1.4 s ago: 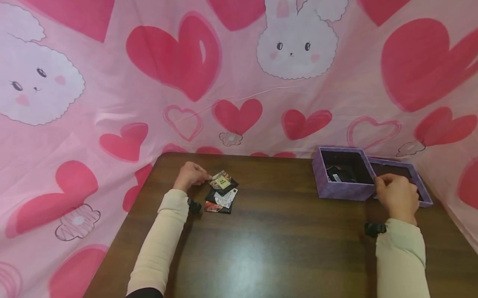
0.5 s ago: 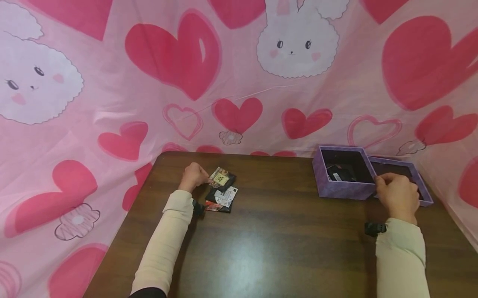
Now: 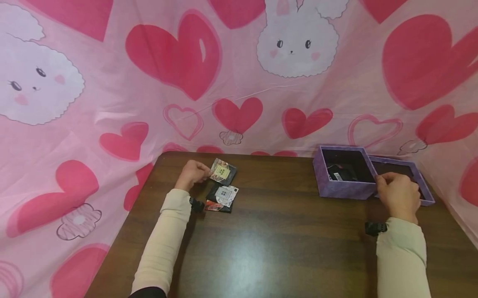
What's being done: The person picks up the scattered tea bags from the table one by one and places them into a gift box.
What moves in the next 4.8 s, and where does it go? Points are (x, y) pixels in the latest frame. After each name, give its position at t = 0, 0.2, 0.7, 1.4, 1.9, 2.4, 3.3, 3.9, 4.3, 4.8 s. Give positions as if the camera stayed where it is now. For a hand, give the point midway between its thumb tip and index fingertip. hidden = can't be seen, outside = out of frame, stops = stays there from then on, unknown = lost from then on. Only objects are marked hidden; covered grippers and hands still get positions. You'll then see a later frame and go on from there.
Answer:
yellow and black tea bag: (223, 172) (225, 171) (233, 164) (246, 152) (255, 151) (269, 151) (300, 150) (322, 155) (333, 156) (343, 160)
left hand: (209, 174) (212, 172) (219, 166) (232, 154) (240, 151) (255, 150) (286, 150) (308, 154) (320, 158) (330, 161)

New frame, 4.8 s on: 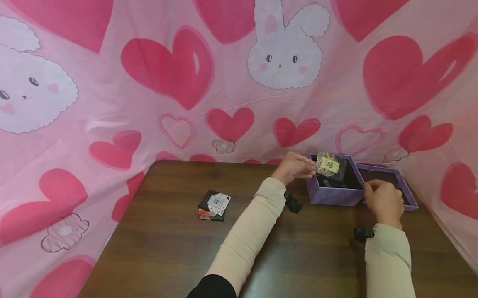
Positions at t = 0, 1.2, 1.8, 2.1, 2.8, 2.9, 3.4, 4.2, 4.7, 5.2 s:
yellow and black tea bag: (331, 166) (325, 180) stops
left hand: (318, 167) (302, 170) (281, 168) (271, 168) (240, 173) (235, 175) (214, 182) (208, 193) stops

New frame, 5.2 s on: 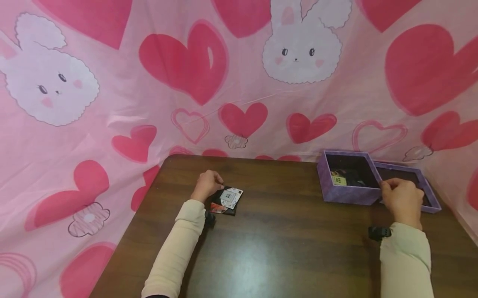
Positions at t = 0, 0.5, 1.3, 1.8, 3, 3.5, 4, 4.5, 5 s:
white and black tea bag: (227, 197) (226, 198) (231, 191) (246, 180) (289, 173) (306, 172) (324, 170) (341, 167) (346, 169)
left hand: (222, 186) (222, 187) (224, 179) (234, 171) (275, 162) (292, 161) (309, 160) (325, 160) (334, 161)

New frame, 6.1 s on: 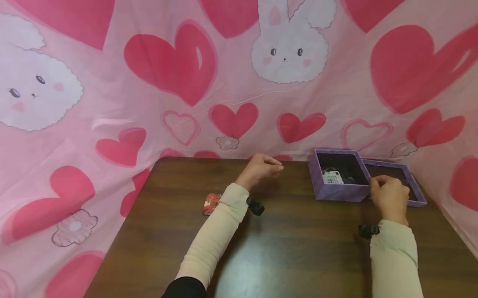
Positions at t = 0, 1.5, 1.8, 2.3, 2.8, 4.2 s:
left hand: (284, 168) (237, 181) (226, 185) (211, 191) (208, 196) (210, 194)

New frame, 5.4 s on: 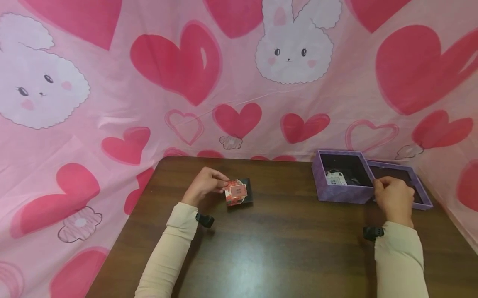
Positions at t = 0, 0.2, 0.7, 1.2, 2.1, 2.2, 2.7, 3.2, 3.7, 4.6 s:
red and black tea bag: (238, 192) (242, 190) (253, 187) (265, 183) (286, 178) (289, 178) (303, 176) (316, 174) (331, 170) (344, 169)
left hand: (228, 184) (231, 183) (242, 179) (253, 175) (275, 170) (278, 169) (293, 168) (306, 166) (320, 163) (335, 163)

